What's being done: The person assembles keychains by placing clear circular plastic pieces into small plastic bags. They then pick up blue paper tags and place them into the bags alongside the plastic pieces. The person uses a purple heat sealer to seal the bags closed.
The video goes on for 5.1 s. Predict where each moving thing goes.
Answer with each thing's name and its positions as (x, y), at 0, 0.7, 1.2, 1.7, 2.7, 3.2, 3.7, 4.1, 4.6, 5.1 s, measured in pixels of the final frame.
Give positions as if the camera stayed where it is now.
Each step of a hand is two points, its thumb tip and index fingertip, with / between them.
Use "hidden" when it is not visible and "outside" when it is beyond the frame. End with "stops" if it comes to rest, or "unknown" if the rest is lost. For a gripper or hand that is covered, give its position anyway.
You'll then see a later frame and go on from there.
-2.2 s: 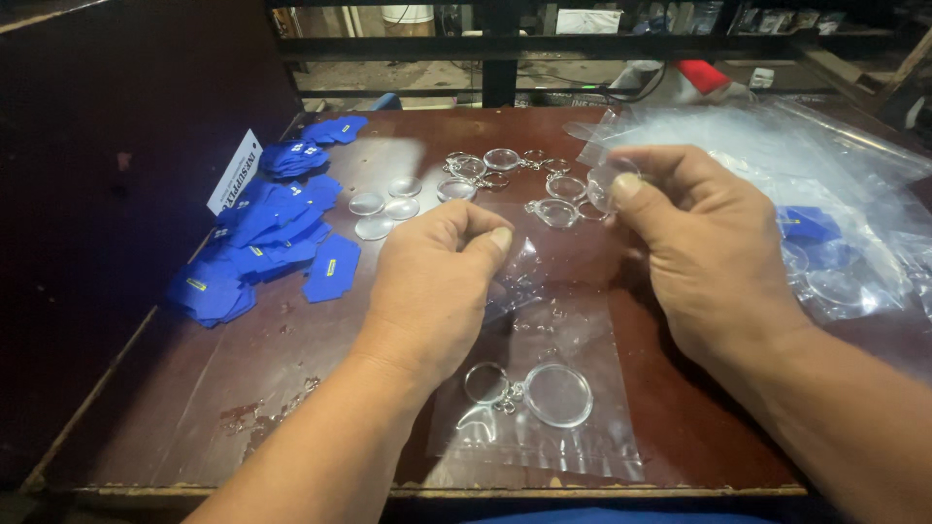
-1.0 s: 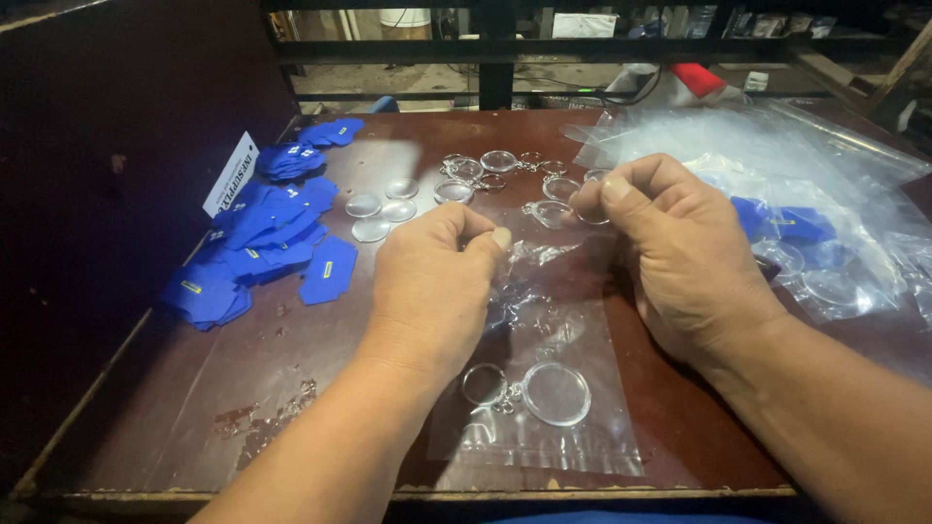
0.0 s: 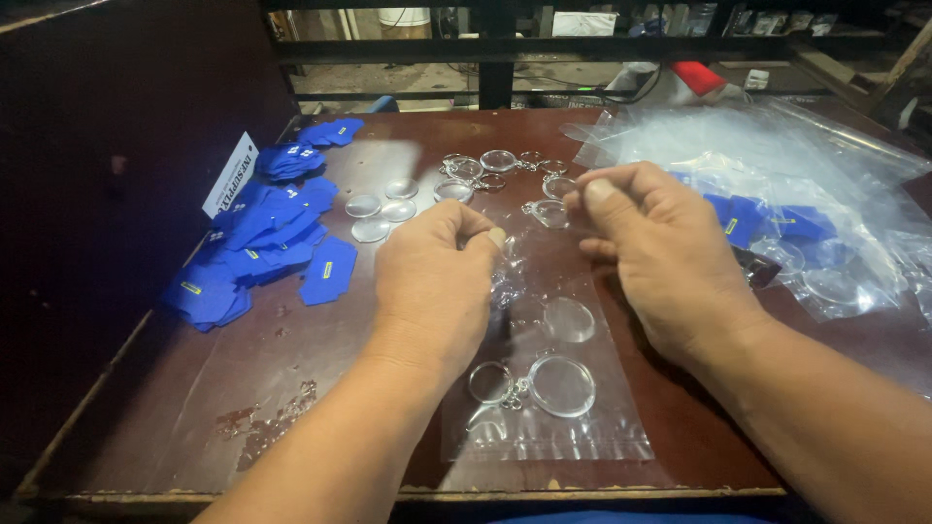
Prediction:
clear plastic bag with keychain: (543, 338) (539, 336) (542, 336) (542, 337) (537, 340) (539, 340) (538, 307) (532, 257) (549, 267) (544, 306)
clear round plastic disc: (568, 320) (563, 313) (614, 201) (602, 188) (575, 226) (555, 268) (548, 247) (555, 254) (555, 271) (573, 351)
left hand: (494, 238)/(496, 254) (487, 236)/(494, 252) (496, 241)/(498, 256) (503, 236)/(506, 254) (499, 232)/(504, 256) (498, 233)/(501, 251) (478, 211)/(486, 216) (492, 216)/(493, 228) (513, 234)/(501, 250) (485, 226)/(481, 233)
right hand: (594, 189)/(574, 194) (545, 328)/(560, 308) (602, 221)/(598, 192) (601, 175)/(599, 193) (571, 206)/(576, 226) (577, 206)/(564, 205) (585, 218)/(581, 204) (598, 204)/(586, 209) (577, 207)/(570, 206) (571, 230)/(577, 237)

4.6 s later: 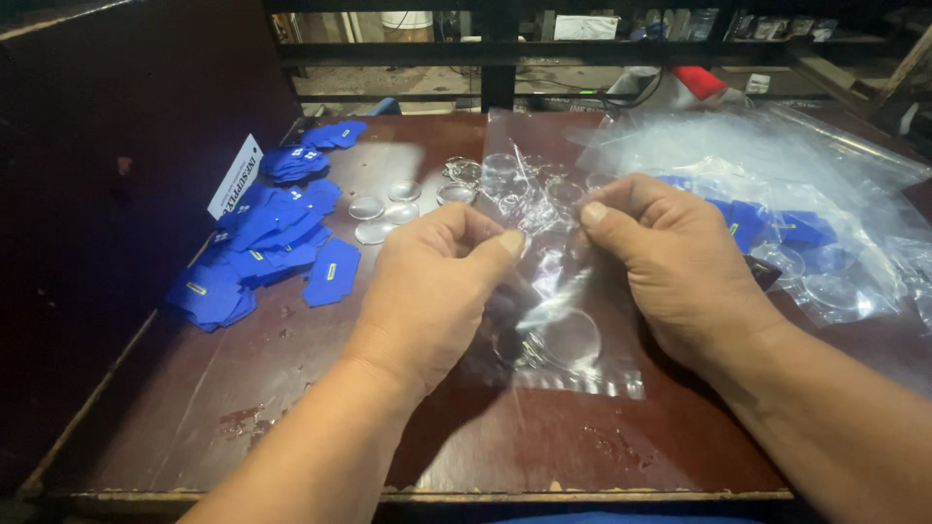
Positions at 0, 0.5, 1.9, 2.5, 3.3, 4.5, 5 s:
clear plastic bag with keychain: (550, 269) (545, 308) (555, 272) (548, 279) (550, 284) (555, 279) (554, 256)
clear round plastic disc: (556, 274) (574, 353) (579, 342) (581, 341) (583, 348) (585, 348) (578, 323)
blue paper tag: (332, 272) (332, 272) (332, 272) (332, 272) (332, 272) (323, 254) (319, 252)
left hand: (514, 236)/(502, 252) (487, 228)/(483, 235) (465, 184)/(477, 228) (466, 190)/(466, 193) (357, 242)/(317, 244) (314, 258)/(302, 268) (310, 253)/(295, 264)
right hand: (578, 210)/(571, 209) (572, 232)/(578, 239) (608, 202)/(606, 210) (601, 232)/(592, 255) (590, 227)/(581, 228) (592, 230)/(587, 240) (611, 216)/(605, 201)

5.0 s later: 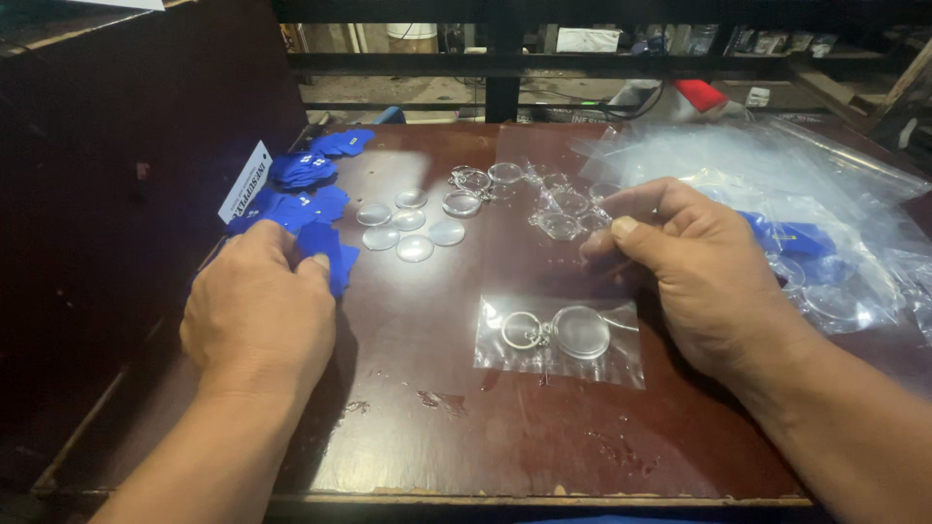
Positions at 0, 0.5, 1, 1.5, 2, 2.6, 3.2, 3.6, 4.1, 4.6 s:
clear plastic bag with keychain: (558, 265) (557, 267) (562, 291) (567, 298) (563, 288) (566, 291) (567, 291) (531, 275) (531, 275) (523, 279)
clear round plastic disc: (581, 330) (580, 333) (579, 336) (582, 336) (576, 339) (575, 340) (579, 341) (567, 331) (568, 328) (557, 334)
blue paper tag: (328, 258) (344, 233) (533, 228) (559, 248) (613, 204) (628, 185) (594, 302) (594, 302) (565, 294) (557, 301)
left hand: (319, 259)/(303, 269) (342, 239)/(342, 229) (526, 225)/(534, 232) (547, 259)/(546, 266) (524, 258)/(499, 213) (528, 257)/(530, 266) (526, 261)/(530, 269) (480, 221)/(478, 230) (469, 215)/(466, 216) (456, 227)/(461, 217)
right hand: (613, 227)/(608, 212) (608, 230)/(600, 219) (600, 236)/(590, 201) (583, 253)/(582, 260) (616, 211)/(604, 221) (636, 195)/(628, 208) (627, 200)/(621, 199) (641, 196)/(608, 199) (578, 253)/(572, 273) (563, 279)/(576, 286)

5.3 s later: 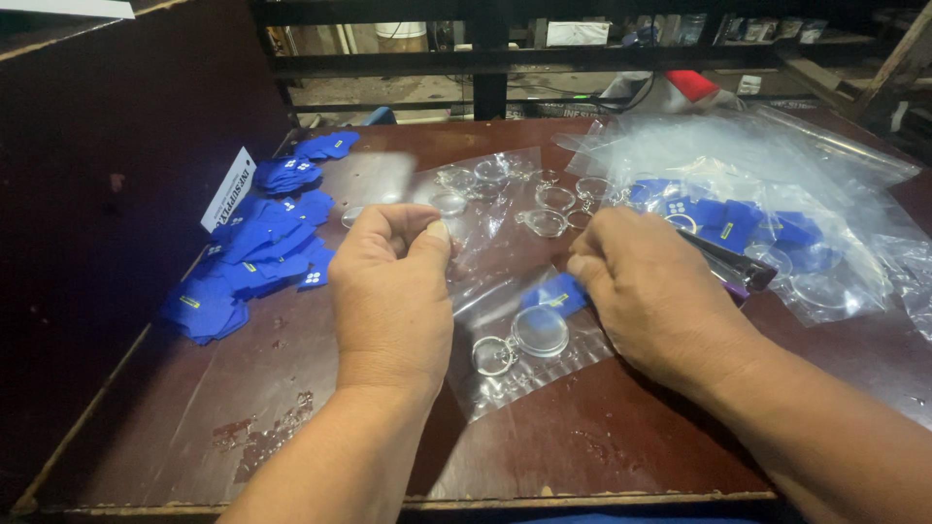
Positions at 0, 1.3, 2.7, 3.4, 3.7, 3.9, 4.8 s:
clear plastic bag with keychain: (510, 279) (533, 296) (541, 337) (541, 339) (541, 340) (541, 340) (542, 328)
clear round plastic disc: (540, 330) (544, 329) (569, 402) (568, 405) (569, 405) (569, 404) (567, 397)
blue paper tag: (556, 298) (605, 172) (582, 171) (611, 158) (612, 150) (607, 168) (642, 385)
left hand: (439, 228)/(441, 218) (508, 262)/(511, 261) (501, 254)/(495, 268) (499, 252)/(497, 267) (498, 255)/(497, 267) (497, 253)/(496, 267) (490, 250)/(489, 262)
right hand: (575, 253)/(579, 279) (626, 181)/(622, 190) (610, 192)/(606, 193) (596, 203)/(597, 219) (596, 205)/(587, 206) (602, 197)/(582, 194) (630, 183)/(620, 165)

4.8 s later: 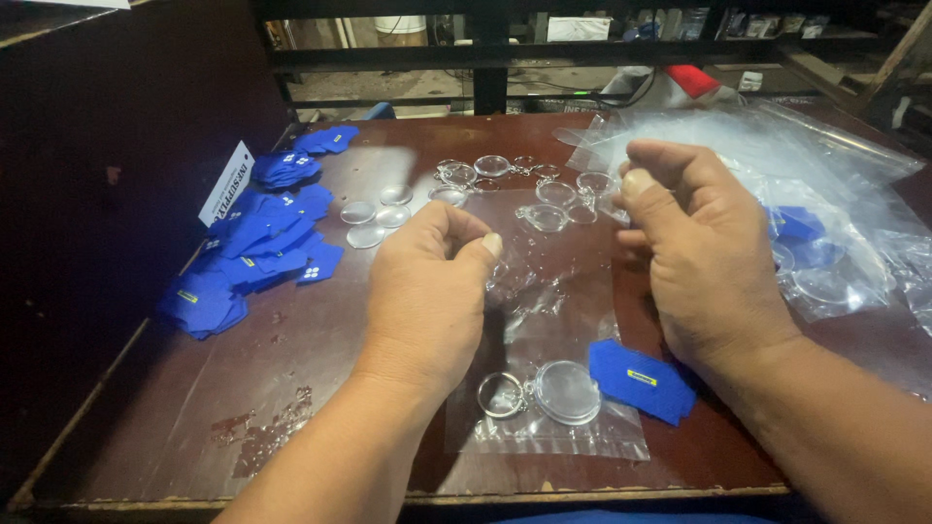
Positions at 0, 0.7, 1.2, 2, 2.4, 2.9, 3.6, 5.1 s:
clear plastic bag with keychain: (542, 323) (536, 305) (534, 306) (523, 293) (523, 291) (523, 302) (529, 302) (531, 318)
clear round plastic disc: (566, 392) (563, 368) (562, 366) (545, 343) (545, 344) (549, 347) (554, 356) (555, 378)
blue paper tag: (642, 380) (624, 374) (620, 339) (656, 301) (648, 271) (620, 140) (624, 158) (578, 180)
left hand: (490, 244)/(489, 257) (472, 234)/(476, 235) (473, 235)/(479, 239) (465, 227)/(467, 225) (466, 220)/(472, 221) (471, 221)/(473, 222) (473, 225)/(475, 235) (492, 224)/(492, 246)
right hand: (632, 177)/(621, 159) (616, 333)/(631, 336) (614, 313)/(616, 310) (668, 262)/(660, 253) (655, 266)/(635, 263) (603, 145)/(603, 150) (604, 172)/(604, 163) (577, 188)/(569, 192)

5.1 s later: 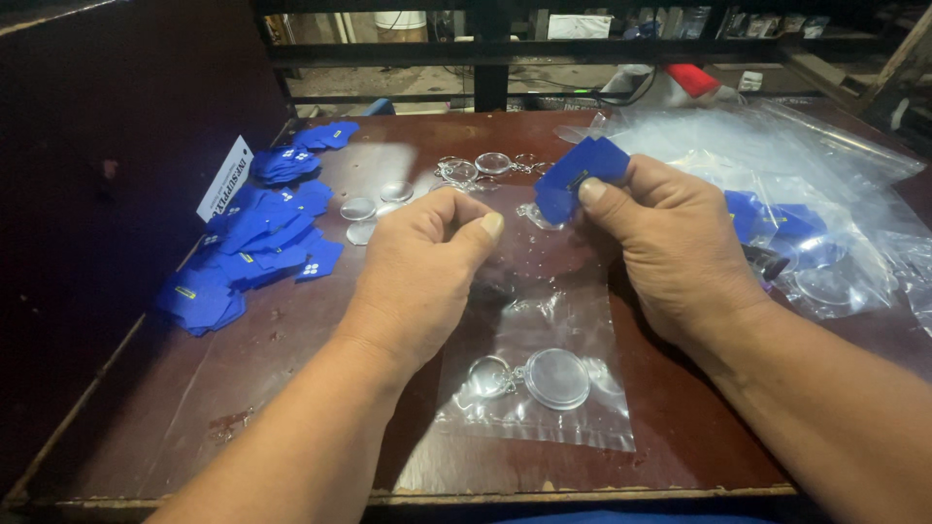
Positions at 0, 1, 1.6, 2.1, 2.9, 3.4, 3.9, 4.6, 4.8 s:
blue paper tag: (581, 179) (574, 176) (523, 251) (523, 251) (573, 186) (576, 191) (582, 163) (550, 233) (551, 234)
left hand: (495, 223)/(494, 245) (477, 224)/(482, 238) (473, 221)/(480, 235) (466, 215)/(470, 222) (470, 220)/(477, 233) (472, 220)/(479, 233) (485, 234)/(494, 242) (483, 230)/(490, 239) (476, 222)/(479, 232)
right hand: (581, 187)/(573, 192) (576, 194)/(562, 199) (604, 165)/(586, 161) (576, 235)/(540, 213) (586, 202)/(585, 203) (592, 205)/(589, 177) (599, 176)/(599, 188) (607, 168)/(586, 186) (605, 194)/(577, 192)

